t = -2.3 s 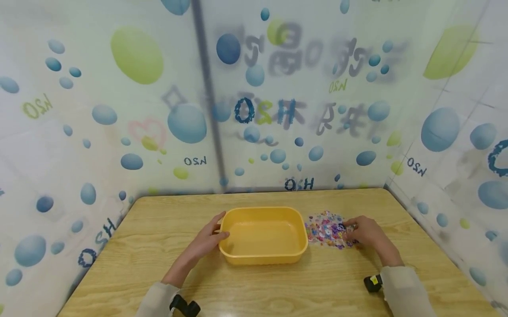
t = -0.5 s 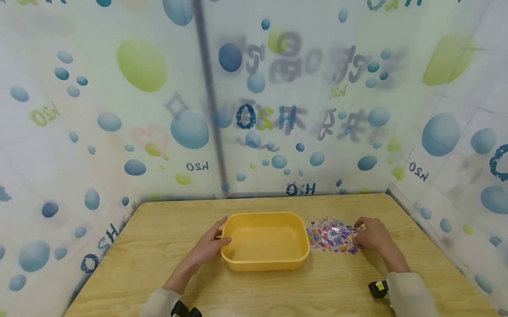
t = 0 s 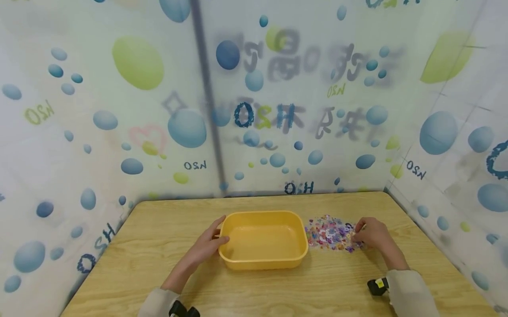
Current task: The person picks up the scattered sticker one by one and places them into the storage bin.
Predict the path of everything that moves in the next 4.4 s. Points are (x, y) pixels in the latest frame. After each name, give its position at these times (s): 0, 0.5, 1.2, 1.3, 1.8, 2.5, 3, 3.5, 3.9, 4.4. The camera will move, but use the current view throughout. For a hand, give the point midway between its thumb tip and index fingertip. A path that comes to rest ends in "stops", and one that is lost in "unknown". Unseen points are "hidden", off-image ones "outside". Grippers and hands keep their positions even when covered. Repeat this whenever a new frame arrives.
clear sticker sheet with purple cartoon figure: (344, 233) (344, 233) (345, 219) (344, 217) (339, 211) (329, 211) (320, 211) (305, 212) (286, 214) (270, 221)
right hand: (351, 235) (354, 226) (355, 212) (353, 210) (350, 204) (339, 203) (331, 202) (315, 202) (294, 201) (275, 208)

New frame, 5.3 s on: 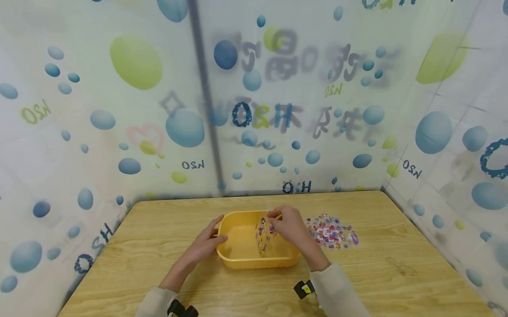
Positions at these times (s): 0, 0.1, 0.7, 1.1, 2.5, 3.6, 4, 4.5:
clear sticker sheet with purple cartoon figure: (264, 236) (263, 237) (256, 243) (252, 244) stops
right hand: (263, 218) (263, 220) (264, 231) (259, 240) (260, 248) (267, 232) (296, 215) (334, 223)

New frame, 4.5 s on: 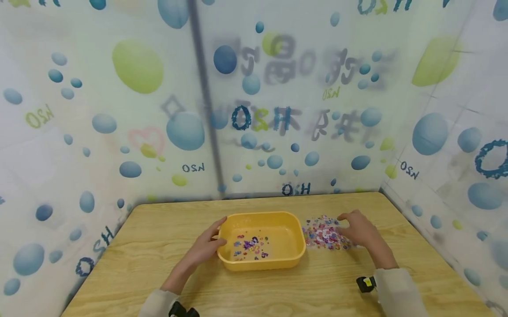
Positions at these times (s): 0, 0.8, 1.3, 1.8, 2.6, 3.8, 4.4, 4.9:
clear sticker sheet with small pastel stickers: (327, 233) (327, 233) (328, 232) (330, 232) (333, 227) (330, 206) (305, 209) (274, 218)
right hand: (333, 224) (333, 235) (336, 234) (337, 236) (339, 224) (331, 203) (305, 202) (273, 211)

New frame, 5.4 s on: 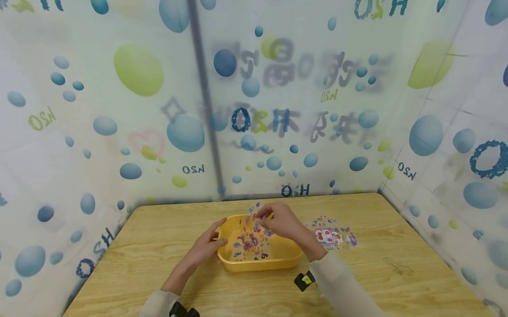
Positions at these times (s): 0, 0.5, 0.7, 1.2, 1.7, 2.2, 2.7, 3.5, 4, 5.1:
clear sticker sheet with small pastel stickers: (254, 232) (253, 242) stops
right hand: (253, 221) (254, 231) (256, 234) (257, 235) (257, 236) (259, 240) (259, 240) (260, 227) (280, 219) (325, 222)

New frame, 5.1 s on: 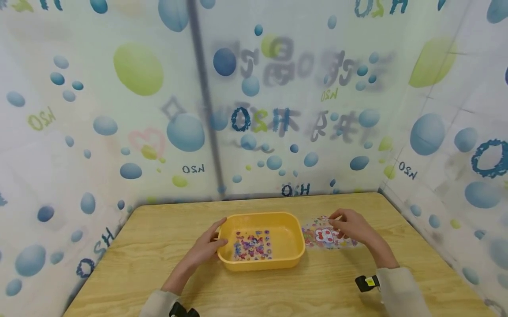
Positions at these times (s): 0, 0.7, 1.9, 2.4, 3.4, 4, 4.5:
right hand: (325, 222) (338, 224) (339, 235) (338, 236) (338, 237) (340, 232) (341, 240)

